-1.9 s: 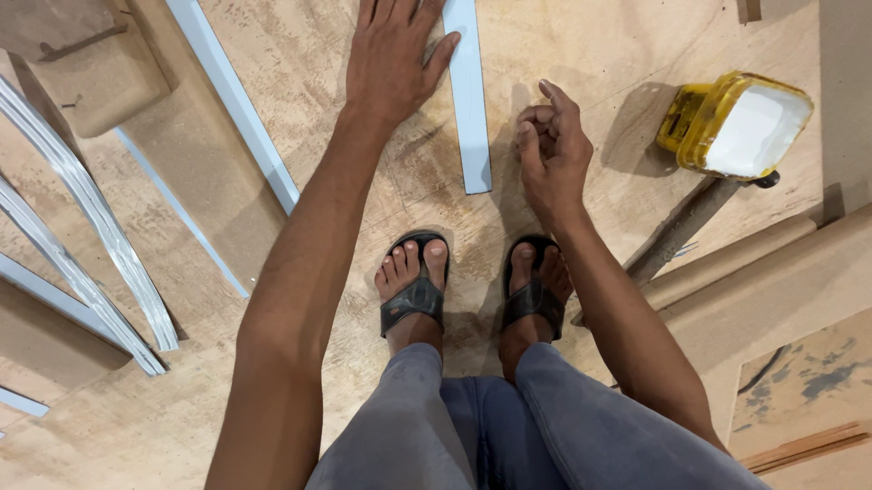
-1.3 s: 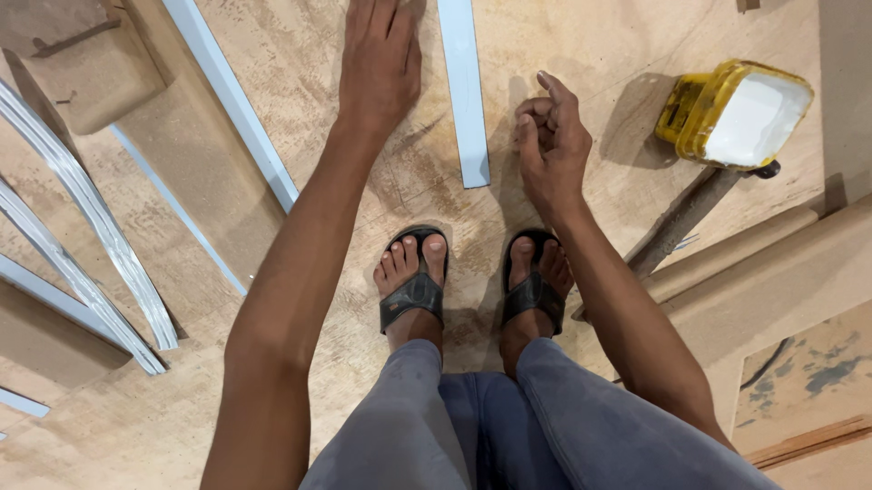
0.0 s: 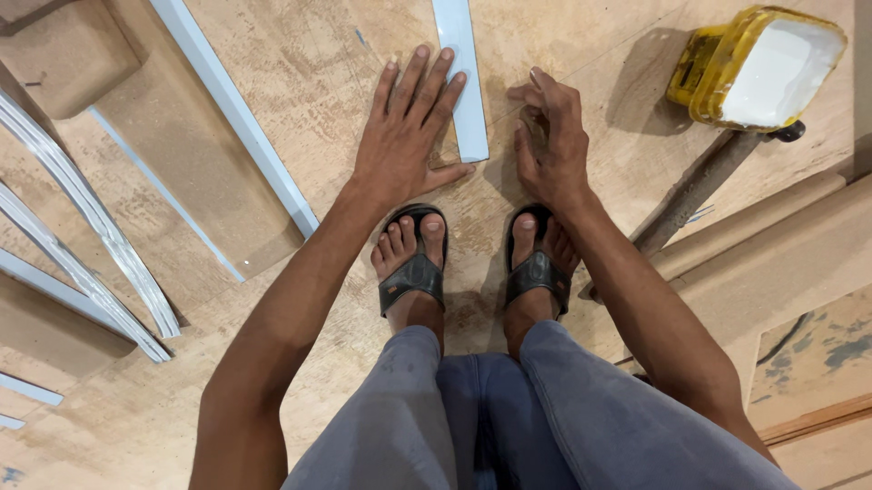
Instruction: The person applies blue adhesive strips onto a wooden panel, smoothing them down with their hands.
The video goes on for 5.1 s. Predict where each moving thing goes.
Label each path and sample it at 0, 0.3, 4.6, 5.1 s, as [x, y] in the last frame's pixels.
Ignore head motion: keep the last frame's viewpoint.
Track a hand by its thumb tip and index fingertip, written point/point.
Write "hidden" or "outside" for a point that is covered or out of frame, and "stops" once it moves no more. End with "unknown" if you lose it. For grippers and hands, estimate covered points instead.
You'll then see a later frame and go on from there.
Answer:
right hand: [521, 118]/[535, 71] [522, 117]/[535, 69] [457, 220]/[454, 167] [461, 215]/[459, 159]

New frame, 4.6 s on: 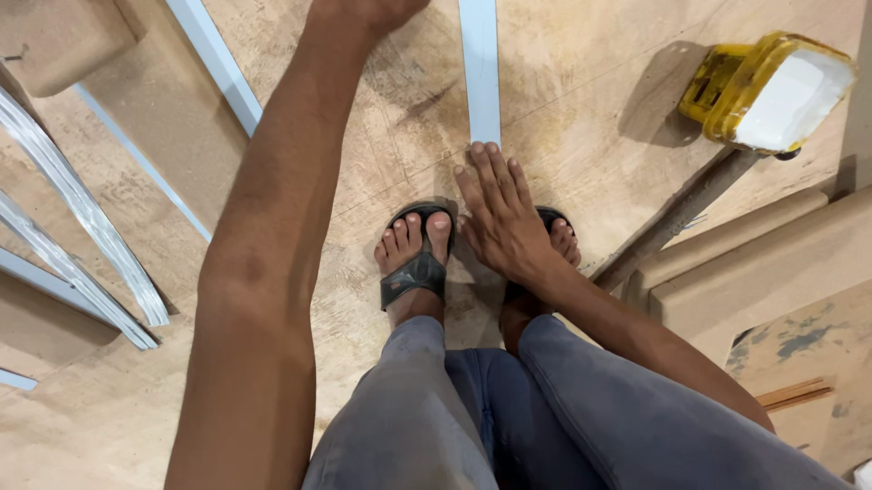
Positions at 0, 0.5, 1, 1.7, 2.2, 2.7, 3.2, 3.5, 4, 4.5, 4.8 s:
right hand: [462, 218]/[462, 166] [466, 213]/[469, 157] [458, 74]/[460, 6] [455, 9]/outside outside outside outside [507, 43]/outside [468, 67]/outside [542, 17]/outside outside

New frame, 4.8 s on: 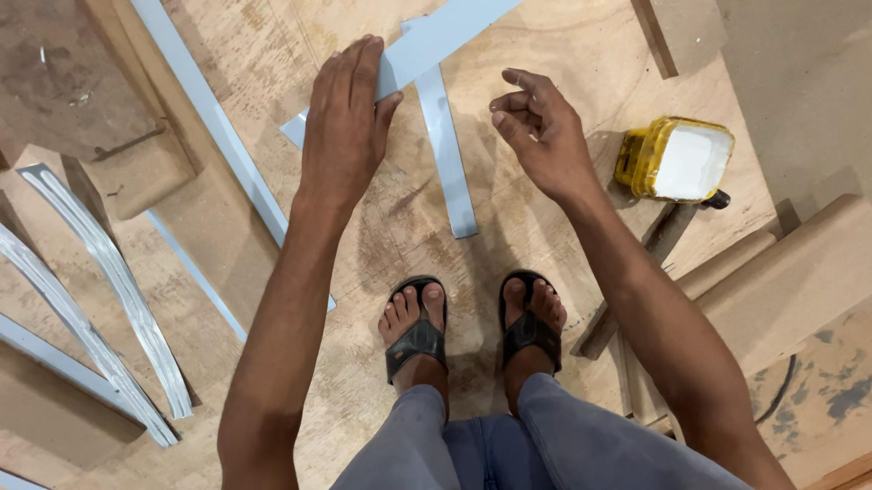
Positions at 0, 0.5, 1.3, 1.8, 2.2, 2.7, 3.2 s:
light blue laminate strip: [420, 48] [423, 22] outside outside outside outside outside
left hand: [399, 97]/[374, 41] [396, 81]/[374, 23] [404, 32]/outside [410, 17]/outside [441, 12]/outside [464, 10]/outside [464, 11]/outside
right hand: [497, 117]/[507, 74] [498, 103]/[502, 66] [523, 31]/outside [532, 10]/outside [534, 2]/outside [534, 21]/outside [533, 28]/outside

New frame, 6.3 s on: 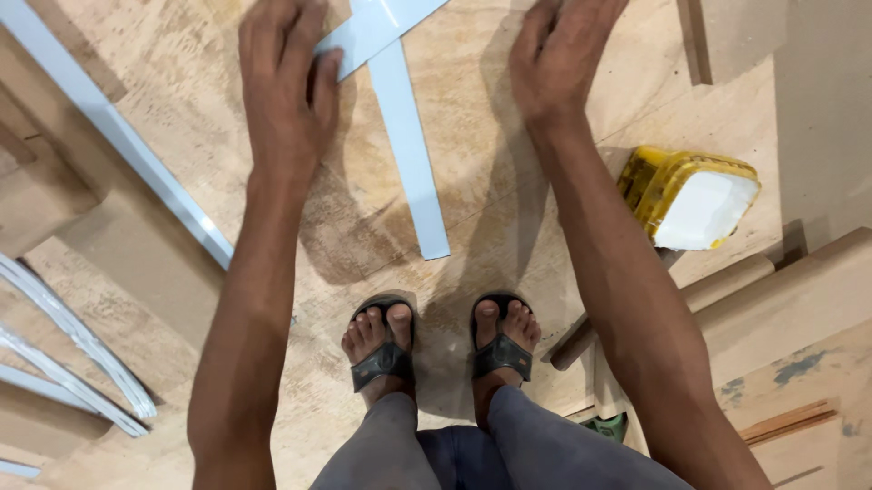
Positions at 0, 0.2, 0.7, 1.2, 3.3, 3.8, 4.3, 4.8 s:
light blue laminate strip: [395, 16] [376, 17] [364, 22] [363, 7] [349, 56] stops
left hand: [338, 45]/outside [341, 77]/[300, 31] [336, 76]/[303, 41] [330, 82]/[299, 49] [341, 82]/[327, 68] [343, 78]/[331, 67] [345, 75]/[330, 56] [324, 82]/[311, 54]

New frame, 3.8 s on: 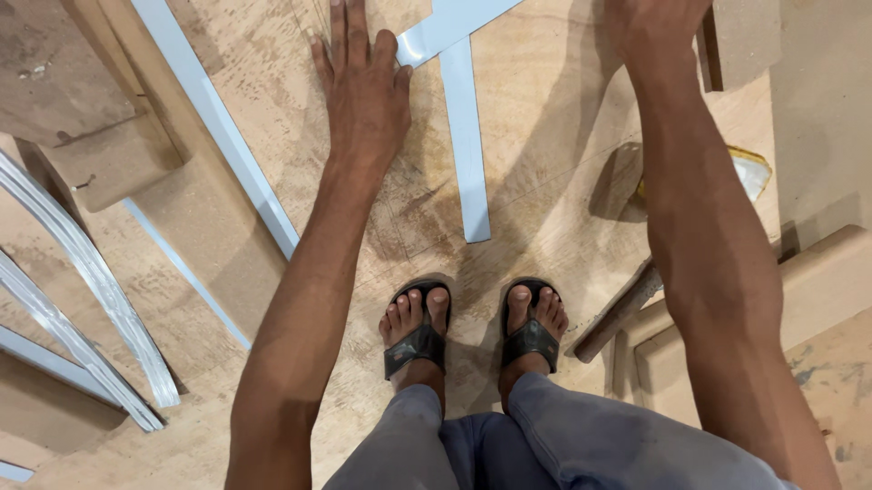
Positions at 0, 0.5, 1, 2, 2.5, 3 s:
left hand: [405, 66]/[396, 56] [407, 64]/[396, 46] [387, 69]/[379, 43] [388, 69]/[391, 56] stops

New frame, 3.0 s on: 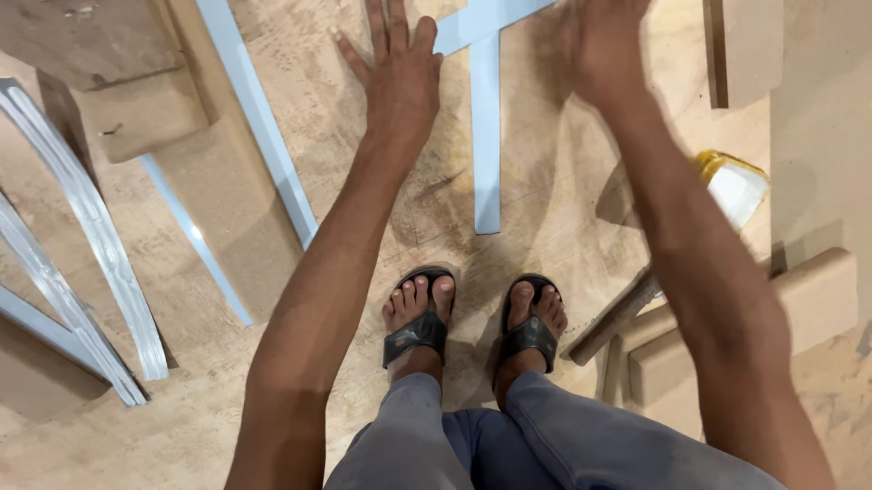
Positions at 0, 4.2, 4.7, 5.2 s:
left hand: [431, 55]/[430, 40] [425, 10]/[427, 38] [481, 18]/[480, 32] [583, 182]/[580, 170]

